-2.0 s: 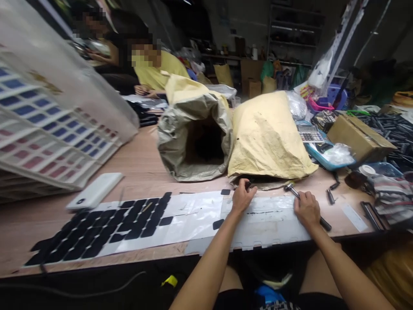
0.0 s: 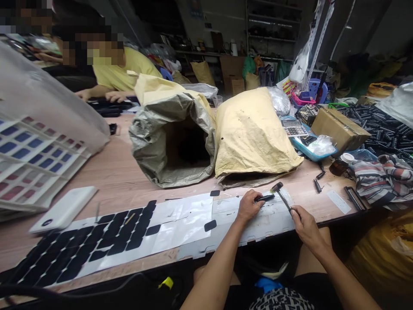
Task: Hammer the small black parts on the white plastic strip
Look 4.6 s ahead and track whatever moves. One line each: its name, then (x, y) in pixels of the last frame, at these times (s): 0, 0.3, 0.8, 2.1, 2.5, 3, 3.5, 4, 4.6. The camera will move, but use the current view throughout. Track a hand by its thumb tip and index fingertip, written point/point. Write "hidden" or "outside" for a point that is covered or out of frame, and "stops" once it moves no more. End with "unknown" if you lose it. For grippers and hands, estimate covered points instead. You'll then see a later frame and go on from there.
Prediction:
small hammer with black handle: (289, 208) (285, 211) (279, 212) (302, 195) stops
yellow sack with rolled grey rim: (174, 131) (174, 131) (174, 131) (174, 131) (174, 131) (174, 131) (174, 131) (174, 131) (163, 125)
left hand: (262, 201)/(263, 198) (262, 201)/(263, 198) (262, 201)/(263, 198) (279, 261)/(281, 252) (201, 156)/(194, 153) unknown
right hand: (294, 211)/(290, 212) (289, 216)/(284, 208) (284, 215)/(280, 208) (300, 195)/(300, 191) stops

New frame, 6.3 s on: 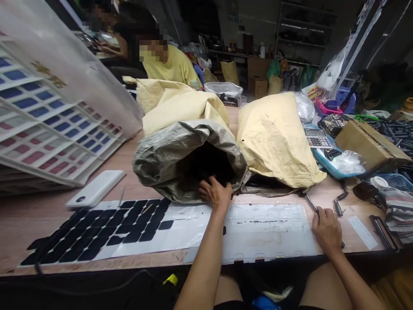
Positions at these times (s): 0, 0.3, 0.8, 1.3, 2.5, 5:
small hammer with black handle: (320, 216) (320, 216) (321, 216) (321, 227) (305, 232) (322, 223)
right hand: (318, 214)/(318, 208) (317, 215)/(318, 209) (318, 216)/(318, 210) (320, 229)/(317, 224) (307, 233)/(303, 219) outside

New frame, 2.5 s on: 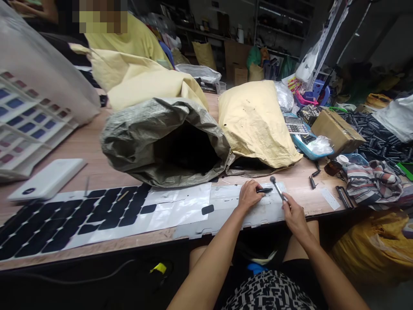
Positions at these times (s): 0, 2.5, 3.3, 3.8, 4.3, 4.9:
small hammer with black handle: (284, 200) (297, 191) stops
right hand: (285, 201)/(283, 192) (376, 208)/(362, 193) (375, 216)/(344, 195) (307, 201)/(312, 191) (297, 195)/(299, 194) (297, 195)/(300, 194)

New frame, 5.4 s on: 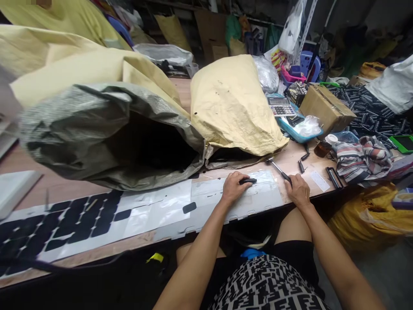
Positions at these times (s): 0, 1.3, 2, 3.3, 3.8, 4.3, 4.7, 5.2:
small hammer with black handle: (285, 176) (263, 195) (279, 183) (278, 181) (280, 184) stops
small black part: hidden hidden hidden hidden hidden (180, 168) (248, 183) (250, 181)
left hand: (251, 184)/(250, 178) (249, 180)/(250, 179) (249, 178)/(249, 178) (235, 202)/(238, 203) (191, 164)/(187, 164) (189, 164)/(186, 163) (244, 185)/(247, 182) (249, 182)/(249, 177)
right hand: (287, 180)/(289, 179) (272, 202)/(267, 192) (283, 188)/(281, 180) stops

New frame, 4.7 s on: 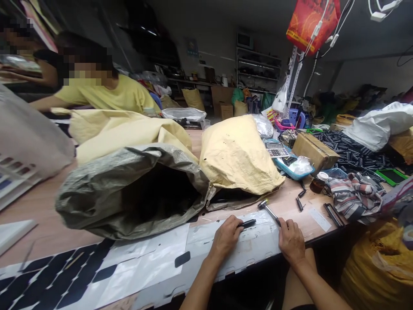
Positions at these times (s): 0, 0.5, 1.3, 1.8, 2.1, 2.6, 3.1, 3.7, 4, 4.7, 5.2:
small hammer with black handle: (279, 222) (280, 224) (269, 236) (264, 238) (273, 221) (275, 217) (275, 217) (275, 216) (275, 217) (277, 217) (269, 234)
left hand: (242, 226)/(245, 223) (248, 222)/(248, 217) (248, 222)/(249, 218) (248, 222)/(249, 219) (248, 221)/(249, 217) (246, 224)/(248, 222) (259, 300)/(259, 286) (188, 204)/(179, 208) (184, 205)/(175, 205) (246, 223)/(248, 219) (246, 223)/(248, 219)
right hand: (283, 227)/(280, 219) (283, 226)/(282, 219) (275, 246)/(270, 238) (269, 248)/(266, 241) (277, 230)/(276, 223) (276, 222)/(278, 215) (277, 222)/(278, 215) (277, 222)/(278, 215) (277, 222)/(278, 215) (278, 222)/(278, 220) (275, 241)/(271, 239)

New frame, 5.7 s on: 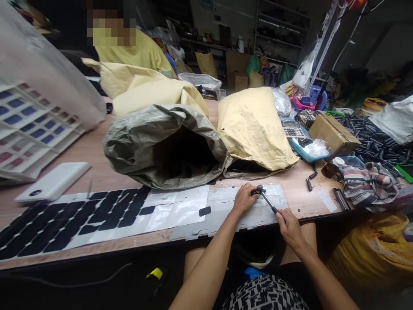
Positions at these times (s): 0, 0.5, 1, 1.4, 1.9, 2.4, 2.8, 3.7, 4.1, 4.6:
small hammer with black handle: (274, 208) (284, 192) (285, 194) (284, 192) (284, 193) (284, 193) (283, 199) (277, 205) (286, 195) (286, 195)
small black part: (257, 192) (258, 190) (267, 243) hidden hidden hidden hidden hidden hidden hidden
small black part: hidden hidden hidden hidden hidden (262, 192) (260, 191) (259, 190) (261, 190) (275, 250)
left hand: (258, 194)/(259, 191) (259, 192)/(259, 190) (267, 247)/(267, 244) (245, 201)/(246, 203) (195, 171)/(190, 172) (260, 194)/(260, 191) (259, 193)/(258, 190) (259, 193)/(259, 190) (259, 192)/(259, 190) (269, 249)/(271, 247)
right hand: (279, 212)/(275, 212) (287, 196)/(288, 193) (286, 196)/(288, 194) (286, 196)/(288, 193) (286, 196)/(288, 194) (286, 196)/(288, 194) (288, 205)/(285, 202) (281, 209)/(278, 209) (288, 198)/(289, 196) (288, 199)/(289, 196)

